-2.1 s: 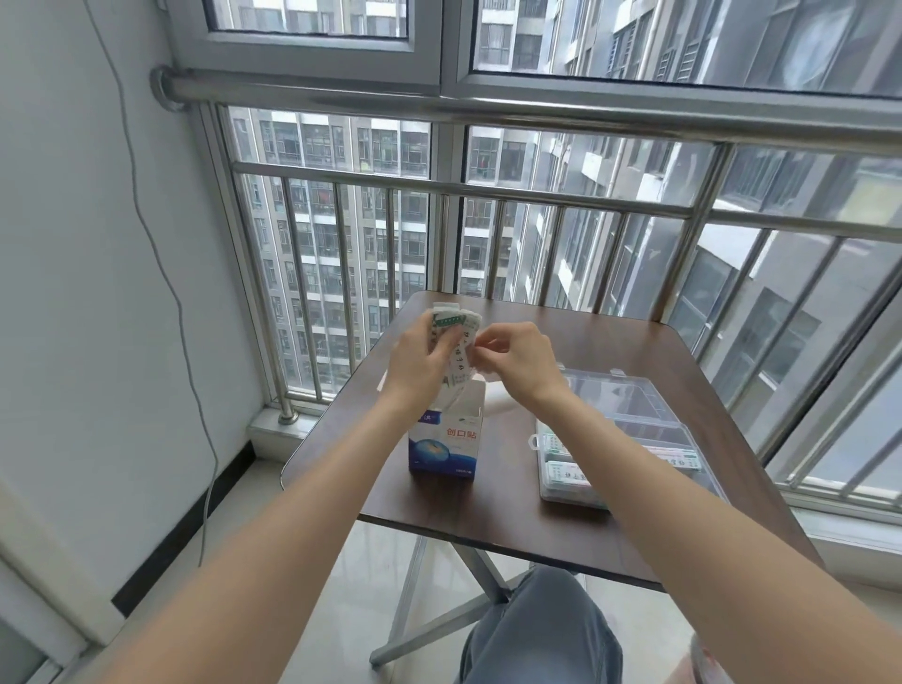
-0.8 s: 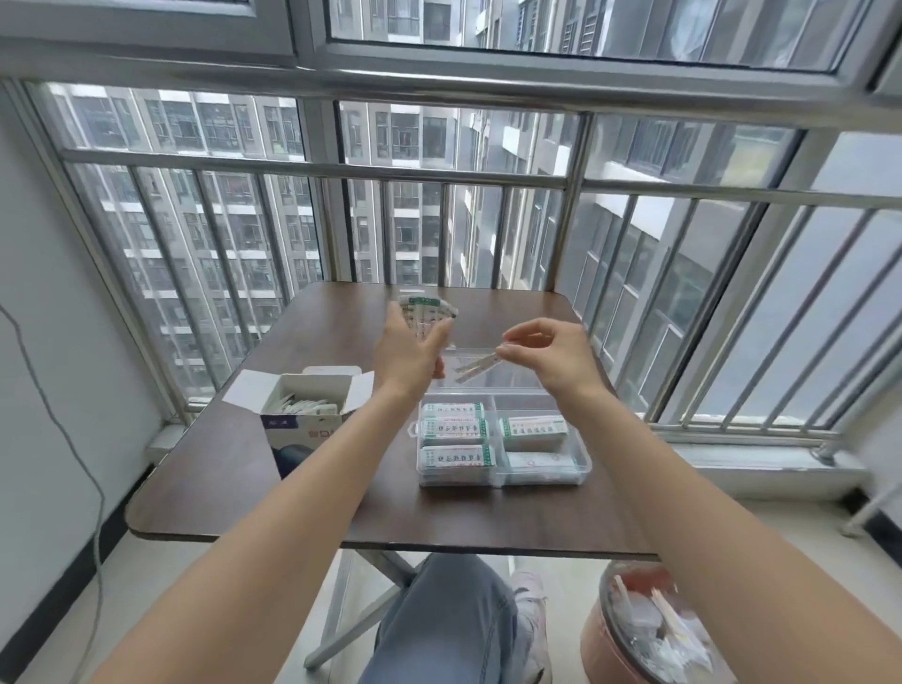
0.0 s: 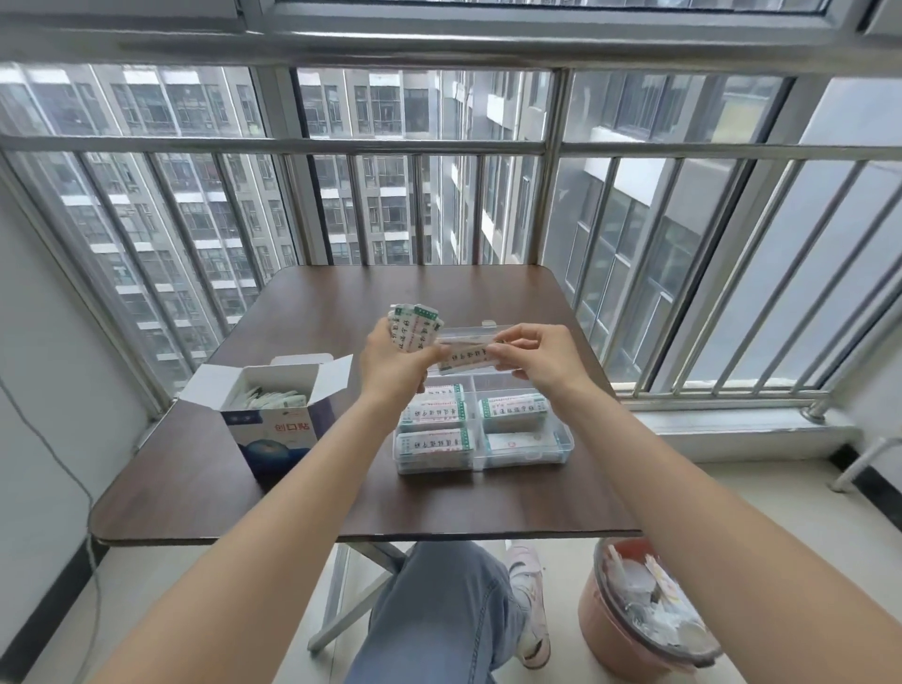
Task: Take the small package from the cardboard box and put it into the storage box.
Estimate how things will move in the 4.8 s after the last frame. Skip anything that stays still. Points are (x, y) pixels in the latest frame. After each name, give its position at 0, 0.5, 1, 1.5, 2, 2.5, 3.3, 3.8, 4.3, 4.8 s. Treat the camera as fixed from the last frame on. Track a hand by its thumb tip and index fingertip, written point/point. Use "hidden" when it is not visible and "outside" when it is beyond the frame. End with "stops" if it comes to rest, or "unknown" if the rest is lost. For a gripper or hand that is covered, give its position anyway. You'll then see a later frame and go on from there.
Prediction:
bunch of wrapped bandages: (413, 327) (400, 333) (404, 335) (444, 368) (442, 356) (425, 349) (409, 342) (405, 323) (395, 330) (400, 338)
white and green wrapped bandage: (467, 355) (433, 380) (429, 392) hidden hidden hidden hidden (438, 392) hidden hidden
white and green wrapped bandage: hidden hidden hidden hidden hidden (456, 374) (460, 369) (451, 357) (435, 368) (431, 380)
left hand: (449, 346)/(420, 333) (425, 347)/(394, 337) (434, 348)/(405, 339) (441, 355)/(465, 359) (456, 364)/(448, 341) (443, 362)/(433, 338) (430, 355)/(413, 334) (403, 332)/(400, 325) (395, 339)/(389, 329) (397, 350)/(390, 342)
right hand: (485, 350)/(489, 347) (446, 367)/(445, 366) (439, 374)/(437, 372) (451, 357)/(459, 346) (455, 358)/(462, 347) (457, 360)/(465, 344) (473, 354)/(479, 346) (464, 342)/(468, 336) (436, 356)/(445, 353) (437, 365)/(446, 363)

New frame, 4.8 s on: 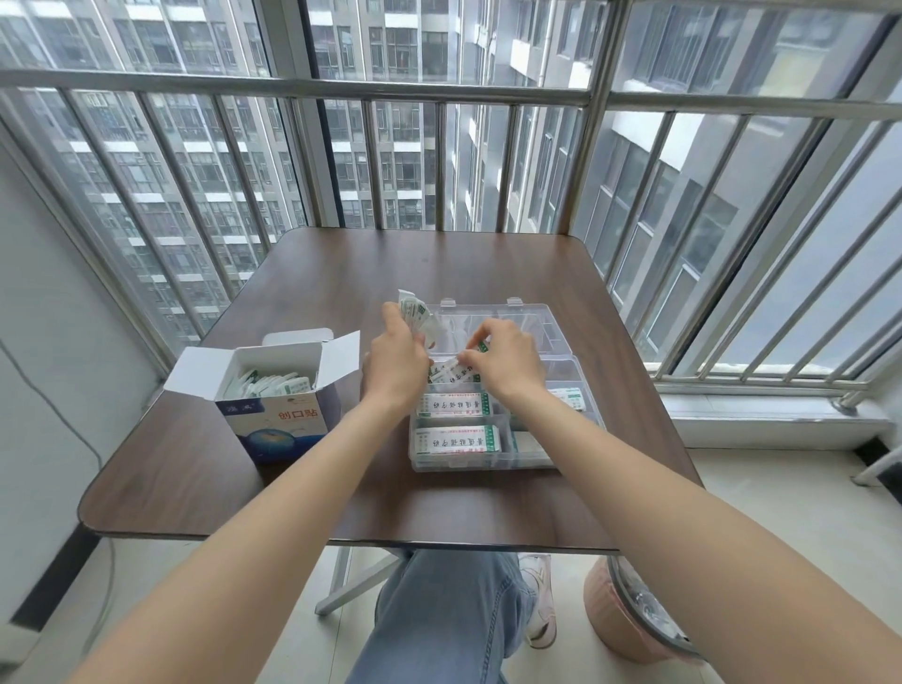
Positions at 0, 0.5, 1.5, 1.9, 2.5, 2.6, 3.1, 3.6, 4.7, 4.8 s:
bunch of wrapped bandages: (419, 317) (419, 312) (428, 318) (431, 323) (438, 325) (439, 326) (410, 294) (407, 306) (426, 321) (416, 318)
white and green wrapped bandage: hidden hidden hidden hidden (471, 340) (474, 344) (466, 350) (441, 376) (453, 378) (453, 378)
left hand: (415, 331)/(407, 322) (414, 326)/(407, 314) (421, 332)/(418, 319) (422, 338)/(418, 328) (466, 332)/(460, 317) (466, 338)/(457, 318) (426, 304)/(411, 289) (422, 318)/(409, 301) (451, 335)/(450, 326) (437, 333)/(436, 323)
right hand: (459, 349)/(470, 347) (448, 355)/(462, 356) (462, 371)/(487, 368) (463, 372)/(487, 371) (482, 327)/(481, 325) (487, 329)/(486, 322) (487, 338)/(491, 334) (457, 370)/(452, 368) (470, 329)/(474, 314) (484, 327)/(483, 307)

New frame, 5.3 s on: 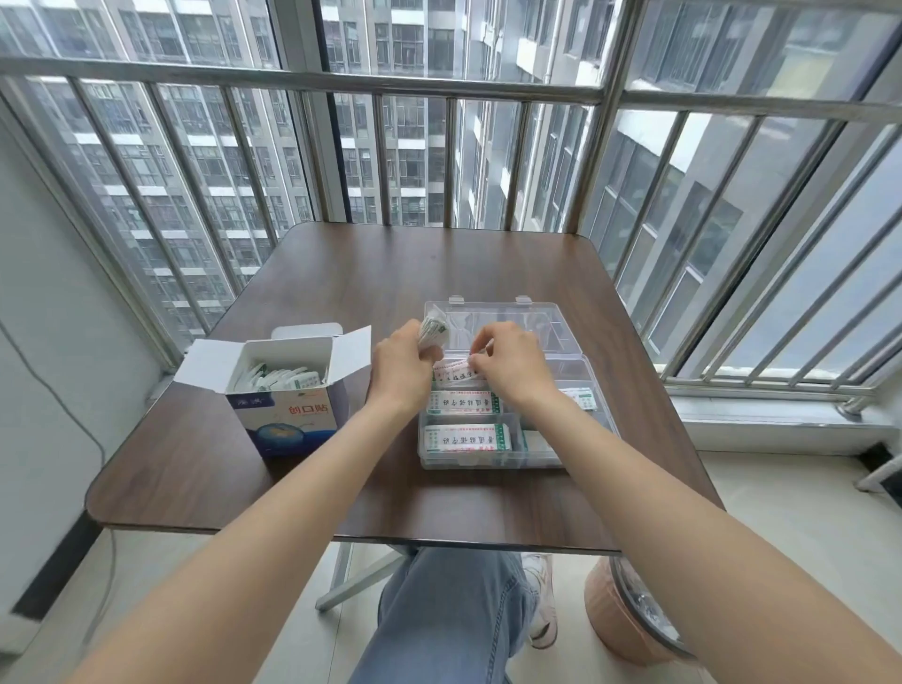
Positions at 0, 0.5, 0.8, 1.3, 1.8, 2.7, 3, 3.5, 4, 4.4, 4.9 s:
bunch of wrapped bandages: (434, 327) (437, 328) (445, 328) (422, 308) (429, 308) (448, 328) (445, 328) (456, 333) (442, 317) (428, 314) (435, 313)
white and green wrapped bandage: hidden hidden (468, 359) (466, 354) (452, 376) hidden hidden hidden (465, 374) hidden hidden
white and green wrapped bandage: hidden hidden hidden hidden hidden (472, 362) (471, 364) (479, 373) (487, 342) (462, 362) (458, 366)
left hand: (430, 343)/(429, 339) (476, 347)/(470, 334) (465, 327)/(473, 334) (431, 309)/(437, 319) (445, 310)/(448, 319) (469, 338)/(468, 326) (480, 335)/(472, 328) (490, 344)/(488, 346) (441, 312)/(434, 326) (428, 315)/(423, 332) (435, 314)/(430, 327)
right hand: (475, 355)/(471, 353) (466, 322)/(465, 328) (480, 337)/(486, 339) (478, 354)/(480, 345) (466, 364)/(461, 366) (484, 344)/(490, 329) (480, 344)/(491, 339) (481, 346)/(504, 342) (508, 331)/(501, 322) (474, 349)/(472, 344) (469, 354)/(474, 353)

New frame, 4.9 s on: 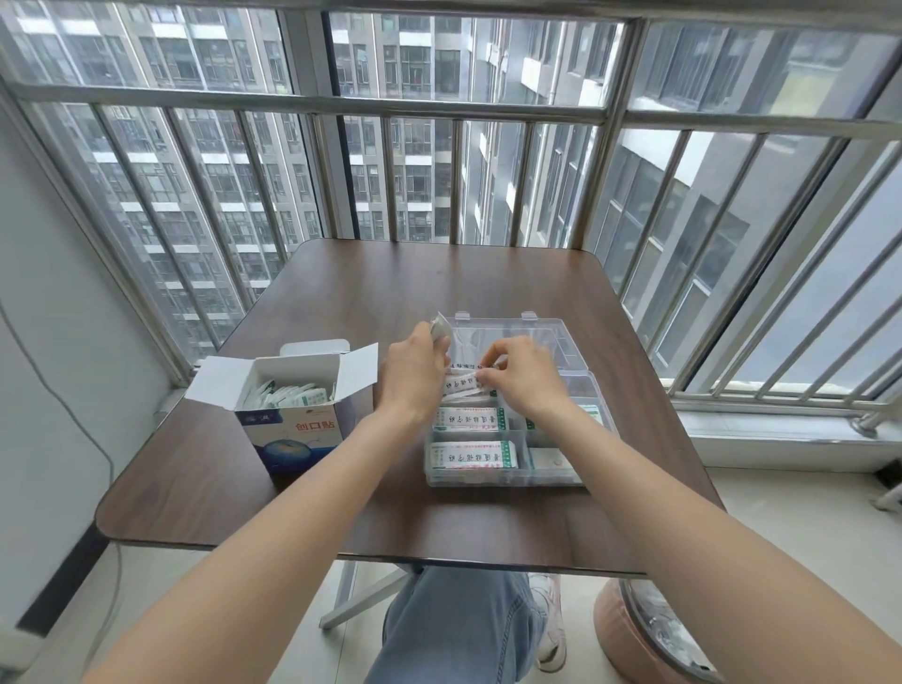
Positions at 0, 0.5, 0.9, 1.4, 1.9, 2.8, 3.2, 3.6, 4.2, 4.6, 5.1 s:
bunch of wrapped bandages: (441, 330) (445, 333) (444, 328) (449, 350) (452, 350) (459, 363) (429, 371) (435, 352) (416, 328) (419, 336) (449, 350)
white and green wrapped bandage: hidden hidden hidden hidden hidden (481, 410) (484, 407) (505, 380) (461, 375) (453, 389) (459, 391)
left hand: (441, 331)/(436, 344) (446, 335)/(439, 344) (443, 331)/(439, 342) (441, 352)/(438, 368) (476, 361)/(469, 362) (486, 371)/(485, 361) (456, 369)/(448, 357) (447, 352)/(446, 357) (417, 332)/(420, 338) (424, 338)/(425, 345) (491, 366)/(469, 356)
right hand: (475, 370)/(480, 370) (477, 375)/(478, 383) (484, 374)/(485, 381) (501, 375)/(495, 377) (498, 345)/(498, 361) (494, 388)/(506, 375) (504, 382)/(523, 382) (525, 342)/(525, 357) (467, 374)/(465, 364) (456, 382)/(453, 378) (483, 362)/(487, 362)

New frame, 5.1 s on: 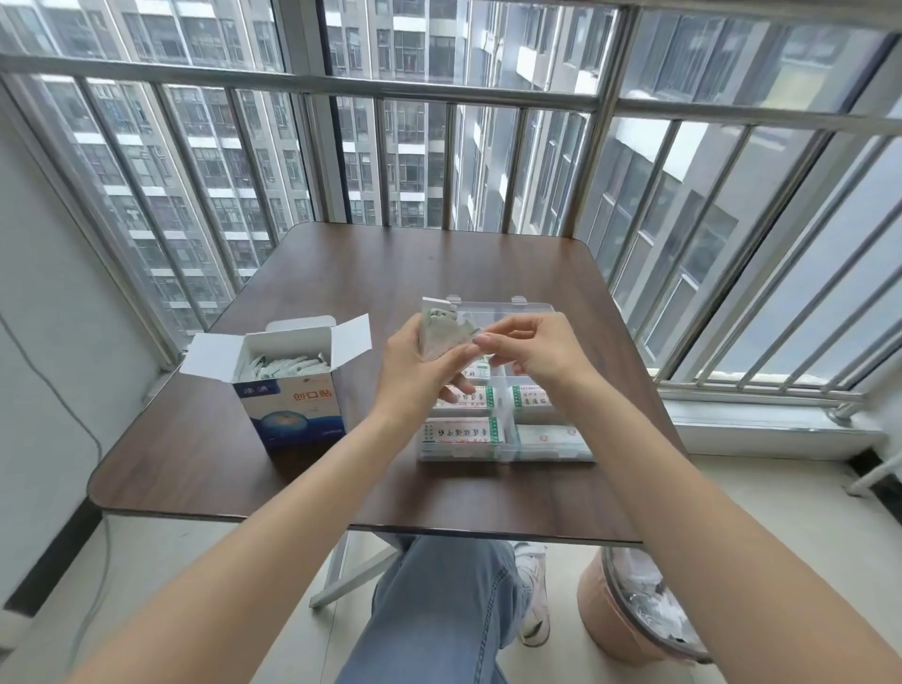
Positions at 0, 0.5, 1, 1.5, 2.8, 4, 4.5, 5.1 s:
bunch of wrapped bandages: (440, 327) (417, 310) (414, 313) (419, 322) (449, 327) (424, 315) (417, 308) (426, 320)
white and green wrapped bandage: (464, 343) (462, 357) (453, 367) (459, 370) (459, 370) (459, 370) hidden hidden
white and green wrapped bandage: hidden hidden hidden hidden (464, 369) (476, 348) (453, 355) (447, 365)
left hand: (481, 343)/(460, 333) (418, 314)/(415, 322) (417, 316)/(416, 325) (428, 328)/(427, 339) (472, 341)/(476, 332) (429, 313)/(442, 315) (418, 310)/(424, 320) (424, 323)/(427, 337)
right hand: (473, 340)/(476, 340) (491, 345)/(489, 344) (486, 355)/(477, 348) (468, 340)/(462, 341) (474, 352)/(480, 341) (490, 352)/(501, 338) (464, 352)/(467, 344) (456, 362)/(456, 361)

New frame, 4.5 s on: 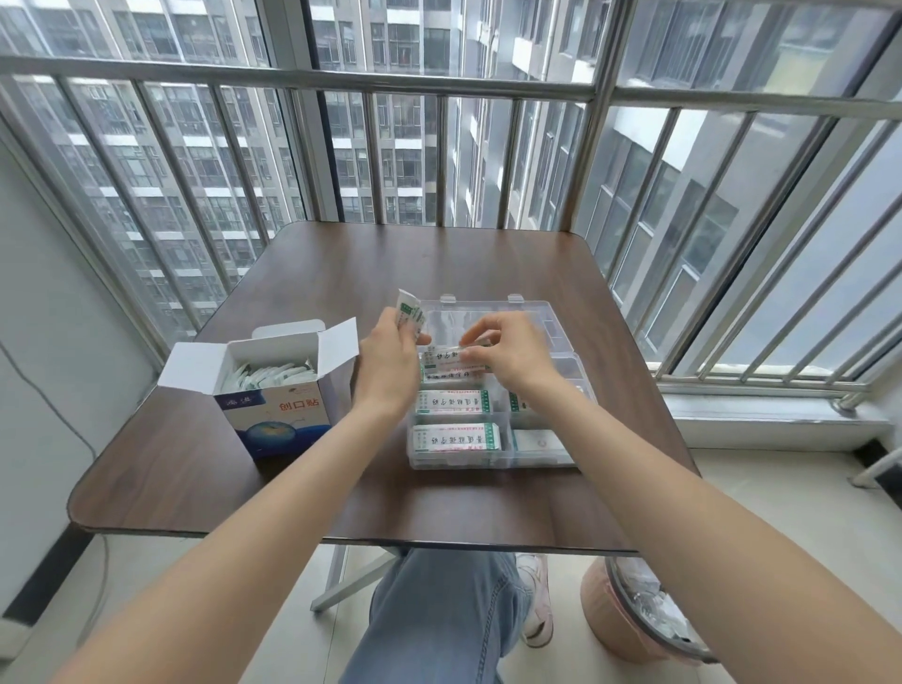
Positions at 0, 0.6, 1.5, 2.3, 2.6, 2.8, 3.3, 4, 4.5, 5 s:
bunch of wrapped bandages: (409, 310) (418, 323) (438, 333) (415, 326) (413, 338) (427, 353) (424, 360) (447, 361) (426, 377) (429, 391)
white and green wrapped bandage: (447, 358) (441, 369) hidden (455, 376) stops
white and green wrapped bandage: hidden hidden (458, 370) (468, 383) (453, 394) (448, 399) (454, 410) stops
white and green wrapped bandage: hidden hidden hidden hidden hidden hidden hidden (480, 386) (449, 435) (446, 435)
left hand: (409, 312)/(416, 322) (416, 326)/(420, 340) (456, 334)/(470, 342) (419, 329)/(413, 353) (417, 343)/(412, 362) (428, 356)/(423, 380) (426, 365)/(440, 369) (433, 352)/(458, 367) (408, 386)/(426, 362) (422, 401)/(425, 376)
right hand: (458, 354)/(461, 347) (450, 365)/(450, 364) (474, 344)/(479, 333) (493, 354)/(496, 355) (477, 364)/(483, 367) (467, 380)/(477, 370) (461, 360)/(466, 366) (504, 369)/(508, 381) (483, 426)/(476, 423) (478, 436)/(467, 419)

